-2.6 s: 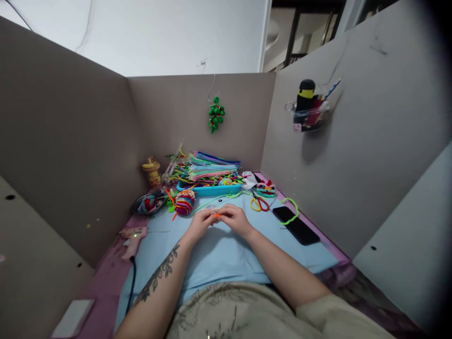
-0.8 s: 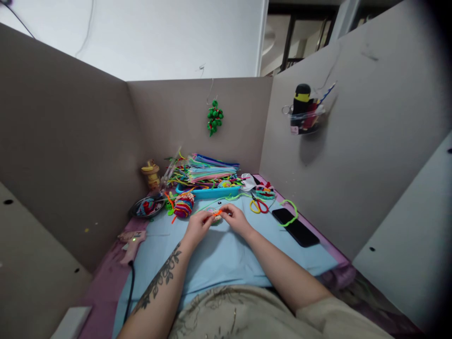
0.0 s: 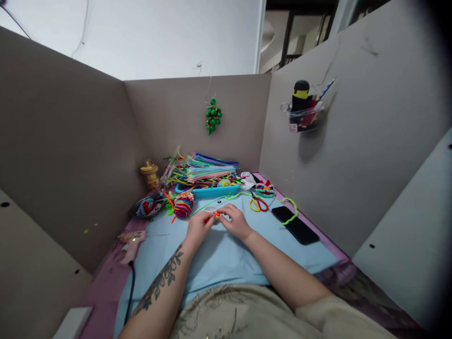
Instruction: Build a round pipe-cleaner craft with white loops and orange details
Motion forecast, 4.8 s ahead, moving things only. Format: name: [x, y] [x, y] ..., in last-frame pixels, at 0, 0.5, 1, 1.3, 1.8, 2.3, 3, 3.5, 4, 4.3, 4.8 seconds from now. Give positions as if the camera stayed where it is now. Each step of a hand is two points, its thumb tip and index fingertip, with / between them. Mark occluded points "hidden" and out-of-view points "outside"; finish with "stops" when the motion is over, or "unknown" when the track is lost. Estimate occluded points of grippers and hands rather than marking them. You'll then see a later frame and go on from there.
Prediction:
right hand: [220, 216]/[216, 213] [221, 213]/[217, 214] [215, 215]/[215, 214] [216, 216]/[215, 215] [217, 217]/[220, 212] [216, 221]/[217, 214] [218, 217]/[215, 219] [216, 223]/[216, 223] [218, 219]/[221, 219] stops

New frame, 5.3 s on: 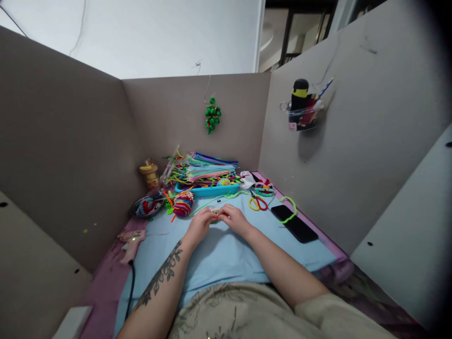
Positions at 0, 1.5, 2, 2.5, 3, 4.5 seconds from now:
left hand: [214, 217]/[219, 218] [212, 217]/[214, 210] [213, 218]/[215, 214] [196, 208]/[196, 206] [197, 212]/[198, 212] [213, 214]/[213, 209]
right hand: [219, 216]/[218, 218] [217, 216]/[215, 218] [217, 216]/[215, 218] [218, 214]/[217, 215] [215, 214]/[214, 214] [217, 216]/[212, 210]

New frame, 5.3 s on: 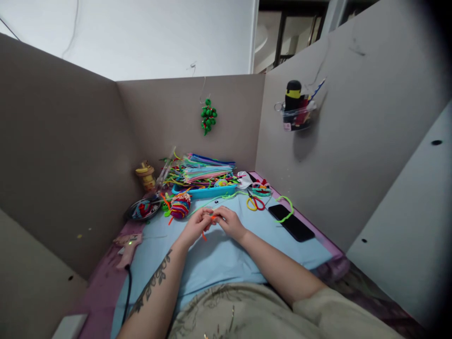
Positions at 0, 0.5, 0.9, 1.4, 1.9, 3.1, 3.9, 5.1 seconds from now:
orange pipe cleaner: [210, 221] [206, 213] [204, 210] [188, 203] [195, 204] [180, 211] [188, 213] [202, 219]
red and yellow scissors: [254, 202] [251, 198] [251, 201] [211, 223] [211, 226] [222, 210] [242, 205] [244, 208]
small orange pipe-cleaner coil: hidden hidden hidden hidden hidden [195, 218] [194, 214] [212, 220]
left hand: [212, 216]/[213, 213] [206, 213]/[206, 215] [201, 212]/[203, 212] [191, 206]/[190, 204] [194, 210]/[196, 208] [187, 210]/[185, 206] [192, 216]/[194, 213] [211, 219]/[209, 213]
right hand: [214, 217]/[211, 220] [249, 199]/[251, 197] [251, 202]/[256, 198] [211, 220]/[208, 227] [205, 221]/[206, 231] [218, 208]/[217, 213] [232, 204]/[234, 202] [212, 220]/[209, 219]

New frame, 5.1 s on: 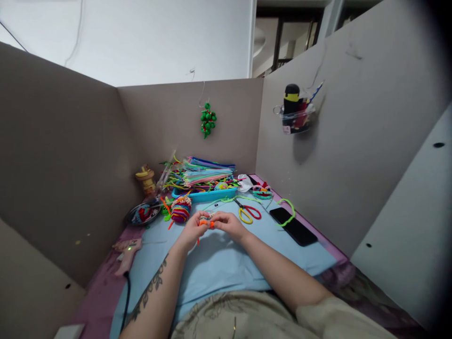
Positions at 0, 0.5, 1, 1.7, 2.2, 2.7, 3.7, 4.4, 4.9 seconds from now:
orange pipe cleaner: [202, 223] [202, 223] [204, 224] [207, 226] [211, 219] [210, 222] [234, 195] [219, 213] [212, 221]
small orange pipe-cleaner coil: [212, 225] [211, 224] [209, 239] stops
right hand: [212, 224]/[209, 223] [211, 224]/[209, 223] [209, 238]/[207, 240] [213, 223]/[211, 225] [213, 219]/[214, 222] [212, 216]/[213, 218] [235, 194]/[234, 193] [223, 199]/[219, 199] [208, 211]/[206, 208]

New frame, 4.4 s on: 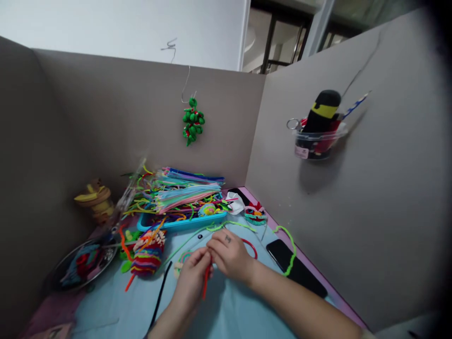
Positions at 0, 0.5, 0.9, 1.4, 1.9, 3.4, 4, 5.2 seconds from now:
orange pipe cleaner: [206, 278] [195, 290] [166, 276] hidden hidden [195, 311] [194, 312] [197, 326]
left hand: [214, 252]/[215, 254] [197, 261]/[195, 260] [165, 262]/[161, 271] [182, 257]/[184, 262] [187, 297]/[191, 298] [199, 315]/[194, 309] [196, 311]/[196, 314] [198, 320]/[201, 311]
right hand: [212, 250]/[206, 249] [189, 269]/[186, 262] [160, 258]/[154, 263] [181, 262]/[178, 263] [194, 305]/[178, 295] [197, 321]/[198, 308] [198, 308]/[200, 304] [200, 335]/[200, 315]

